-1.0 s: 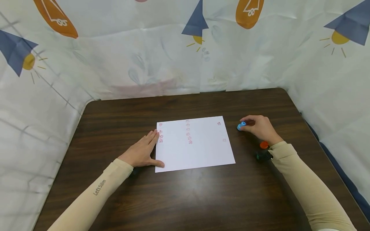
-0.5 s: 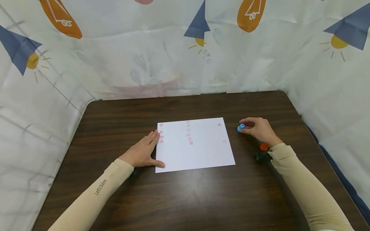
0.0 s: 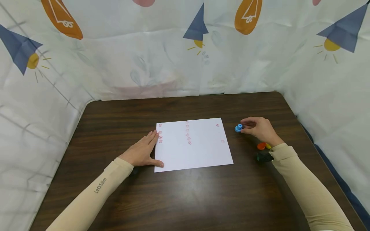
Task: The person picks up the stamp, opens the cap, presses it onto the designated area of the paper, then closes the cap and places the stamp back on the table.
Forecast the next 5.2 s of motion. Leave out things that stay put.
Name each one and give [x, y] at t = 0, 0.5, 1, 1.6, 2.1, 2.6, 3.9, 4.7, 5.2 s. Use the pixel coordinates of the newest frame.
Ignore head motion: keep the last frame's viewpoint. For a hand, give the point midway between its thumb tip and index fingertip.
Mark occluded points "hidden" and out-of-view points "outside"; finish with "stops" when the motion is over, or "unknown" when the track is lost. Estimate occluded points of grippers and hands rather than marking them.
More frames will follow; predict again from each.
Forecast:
orange stamp: [262, 146] [262, 146] [262, 146] [262, 146] [261, 145] [257, 145] [252, 145] stops
orange stamp cap: [260, 148] [260, 148] [260, 148] [260, 148] [260, 147] [255, 147] [249, 146] stops
right hand: [237, 127] [242, 127] [250, 131] [258, 139] [257, 142] [252, 144] [246, 145] stops

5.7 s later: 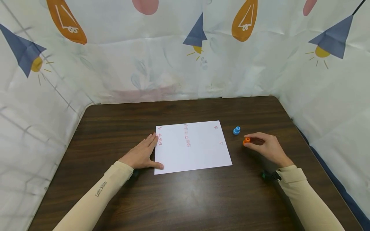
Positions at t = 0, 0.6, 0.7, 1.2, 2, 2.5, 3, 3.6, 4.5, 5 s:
orange stamp: [247, 141] [240, 137] [238, 137] [231, 134] [216, 128] [208, 125] [207, 125] [208, 126] [203, 129] [200, 131]
orange stamp cap: [245, 142] [237, 140] [236, 140] [228, 137] [213, 132] [205, 128] [205, 129] [205, 129] [200, 132] [196, 134]
right hand: [241, 142] [234, 139] [233, 139] [224, 136] [210, 130] [202, 126] [201, 126] [202, 126] [196, 130] [193, 132]

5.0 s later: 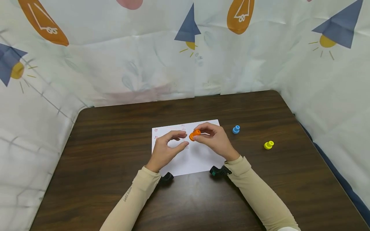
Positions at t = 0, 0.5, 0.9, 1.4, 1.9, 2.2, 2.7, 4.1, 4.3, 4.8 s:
orange stamp: [196, 133] [191, 138] [191, 138] [190, 138] [190, 138] [190, 138] [190, 138] [188, 140] [188, 141] [188, 144]
orange stamp cap: [192, 137] [187, 141] [186, 141] [185, 141] [184, 142] [184, 142] [184, 141] [175, 136] stops
left hand: [181, 139] [182, 144] [181, 144] [181, 143] [180, 143] [180, 144] [180, 143] [170, 137] stops
right hand: [189, 135] [184, 140] [183, 141] [184, 140] [184, 140] [184, 139] [184, 139] [183, 142] [182, 143] [181, 146]

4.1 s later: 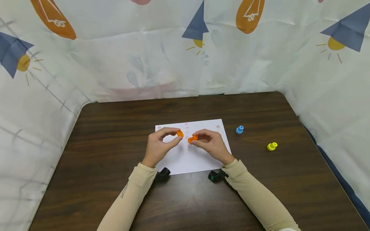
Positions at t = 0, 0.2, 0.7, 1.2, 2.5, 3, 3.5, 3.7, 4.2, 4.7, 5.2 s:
orange stamp: [193, 139] [192, 139] [192, 143] [191, 146] [191, 147] [190, 148] [190, 148] [190, 148] [190, 148] [189, 148] [192, 140]
right hand: [187, 140] [186, 141] [185, 145] [184, 148] [183, 150] [183, 150] [183, 150] [183, 150] [183, 151] [182, 150] [185, 142]

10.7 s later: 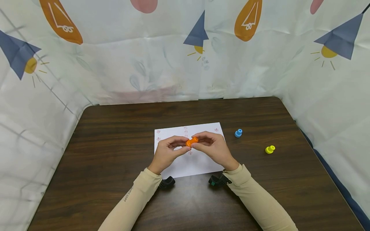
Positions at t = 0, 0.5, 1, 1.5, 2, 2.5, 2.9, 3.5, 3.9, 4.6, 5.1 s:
orange stamp: [193, 141] [193, 141] [197, 139] [217, 129] [234, 125] [247, 122] [250, 122] [248, 122] [248, 124] [248, 129] [247, 131]
orange stamp cap: [188, 144] [189, 143] [192, 141] [212, 131] [228, 127] [242, 123] [245, 123] [244, 123] [244, 126] [244, 130] [244, 132]
left hand: [184, 146] [184, 146] [182, 145] [168, 143] [157, 145] [151, 150] [153, 152] stops
right hand: [187, 143] [186, 143] [190, 140] [211, 131] [229, 125] [243, 122] [246, 122] [244, 122] [243, 124] [242, 129] [241, 131]

